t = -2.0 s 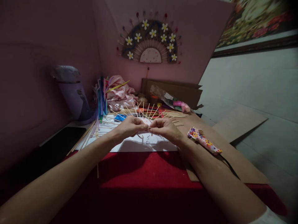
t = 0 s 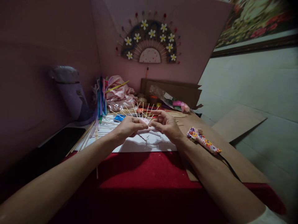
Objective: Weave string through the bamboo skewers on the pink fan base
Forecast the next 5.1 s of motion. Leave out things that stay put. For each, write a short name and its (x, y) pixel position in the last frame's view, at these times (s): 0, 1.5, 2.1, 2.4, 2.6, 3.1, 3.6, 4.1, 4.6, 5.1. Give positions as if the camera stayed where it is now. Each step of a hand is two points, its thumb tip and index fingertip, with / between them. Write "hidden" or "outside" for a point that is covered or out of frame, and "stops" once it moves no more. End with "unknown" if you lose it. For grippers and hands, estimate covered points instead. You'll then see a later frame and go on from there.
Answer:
right hand: (151, 123)/(151, 114) (148, 131)/(151, 132) (148, 130)/(149, 132) (149, 129)/(149, 130) (149, 130)/(149, 131) (149, 129)/(148, 128) (151, 128)/(151, 130) (148, 127)/(148, 129) (149, 126)/(147, 124) (151, 126)/(150, 126)

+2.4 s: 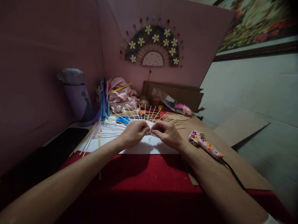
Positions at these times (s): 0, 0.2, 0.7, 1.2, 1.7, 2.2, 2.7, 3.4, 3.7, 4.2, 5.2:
right hand: (152, 131)/(152, 132) (152, 132)/(152, 133) (152, 131)/(151, 130) (153, 130)/(154, 132) (151, 129)/(151, 131) (152, 128)/(150, 126) (154, 128)/(152, 128) (151, 130)/(155, 135) (150, 133)/(154, 135) (151, 134)/(153, 136) (151, 129)/(150, 131)

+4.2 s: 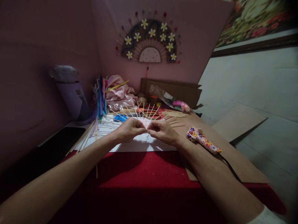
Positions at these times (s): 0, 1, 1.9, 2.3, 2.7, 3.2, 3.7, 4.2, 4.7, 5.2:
left hand: (148, 130)/(144, 135) (147, 127)/(145, 131) (143, 128)/(144, 129) (148, 128)/(143, 134) stops

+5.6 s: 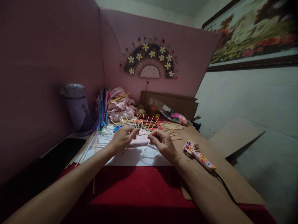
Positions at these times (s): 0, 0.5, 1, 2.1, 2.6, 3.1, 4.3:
jute string: (143, 135) (132, 148) (134, 147) (137, 143) (136, 145) stops
left hand: (140, 130)/(138, 137) (141, 123)/(141, 122) (139, 101)/(138, 102) (142, 105)/(142, 104) (140, 111)/(143, 111) (140, 107)/(141, 108) (141, 110)/(142, 109)
right hand: (148, 138)/(149, 142) (143, 149)/(141, 152) (145, 145)/(142, 147) (146, 143)/(143, 143) stops

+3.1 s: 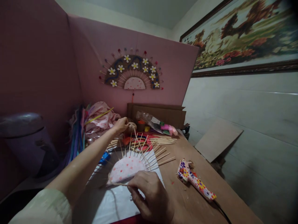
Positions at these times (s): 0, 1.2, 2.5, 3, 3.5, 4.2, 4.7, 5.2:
pink fan base with bamboo skewers: (128, 169) (128, 169) (128, 169) (128, 169) (128, 169) (130, 174) (124, 178) (96, 141)
jute string: (122, 184) (122, 185) (139, 138) (139, 124) (156, 141) (159, 140) (161, 144) (173, 139)
left hand: (127, 125)/(128, 124) (128, 128)/(129, 126) (127, 115)/(128, 114) (124, 93)/(122, 93) unknown
right hand: (132, 192)/(129, 193) (132, 191)/(129, 192) (147, 170)/(143, 168) (156, 159)/(154, 158) (169, 145)/(166, 145) (166, 146)/(163, 147) (167, 146)/(164, 147) (179, 141)/(174, 143)

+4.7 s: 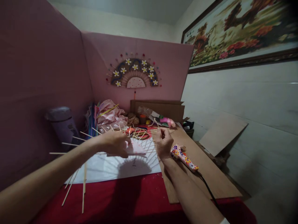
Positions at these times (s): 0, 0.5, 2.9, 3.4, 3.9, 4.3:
pink fan base with bamboo skewers: (126, 146) (107, 120) (127, 116) (122, 129) (121, 134) (121, 135)
jute string: (155, 129) (164, 124) (215, 113) (174, 113) (152, 131) (135, 147)
left hand: (126, 154)/(130, 147) (102, 100)/(97, 99) (126, 125)/(123, 110) (121, 136)/(122, 123) (120, 141)/(119, 130) (122, 142)/(120, 131)
right hand: (159, 129)/(157, 131) (167, 126)/(165, 128) (217, 95)/(218, 100) (173, 116)/(172, 118) unknown

